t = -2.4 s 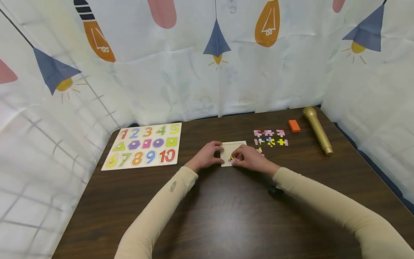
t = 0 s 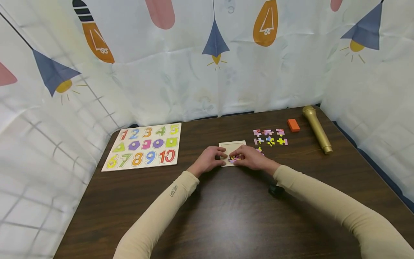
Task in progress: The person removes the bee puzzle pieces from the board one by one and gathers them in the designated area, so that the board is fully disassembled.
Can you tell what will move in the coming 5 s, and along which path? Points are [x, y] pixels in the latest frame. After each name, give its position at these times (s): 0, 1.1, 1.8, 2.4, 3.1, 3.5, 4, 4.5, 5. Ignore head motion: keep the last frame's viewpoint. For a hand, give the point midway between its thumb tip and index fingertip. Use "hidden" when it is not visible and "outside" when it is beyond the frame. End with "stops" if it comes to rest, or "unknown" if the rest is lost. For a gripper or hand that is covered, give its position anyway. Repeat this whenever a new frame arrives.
pink and yellow jigsaw edge piece: [234, 160] [233, 160] [238, 155] [272, 152] [271, 151] [271, 152] [270, 152] [272, 152] [274, 152]
right hand: [226, 161] [226, 161] [233, 156] [267, 151] [267, 151] [267, 152] [265, 150] [242, 154] [236, 158]

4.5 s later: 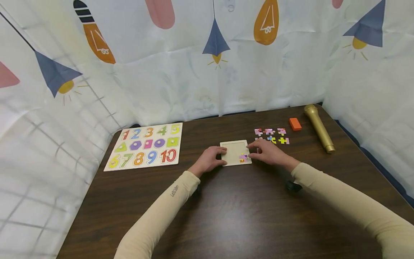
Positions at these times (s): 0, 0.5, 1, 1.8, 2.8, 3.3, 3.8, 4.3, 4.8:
pink and orange jigsaw corner piece: [244, 158] [244, 158] [243, 158] [243, 158] [244, 158] [244, 158] [244, 158] [245, 157] [281, 148]
right hand: [243, 153] [237, 157] [237, 159] [235, 160] [234, 160] [234, 160] [235, 160] [236, 158] [272, 149]

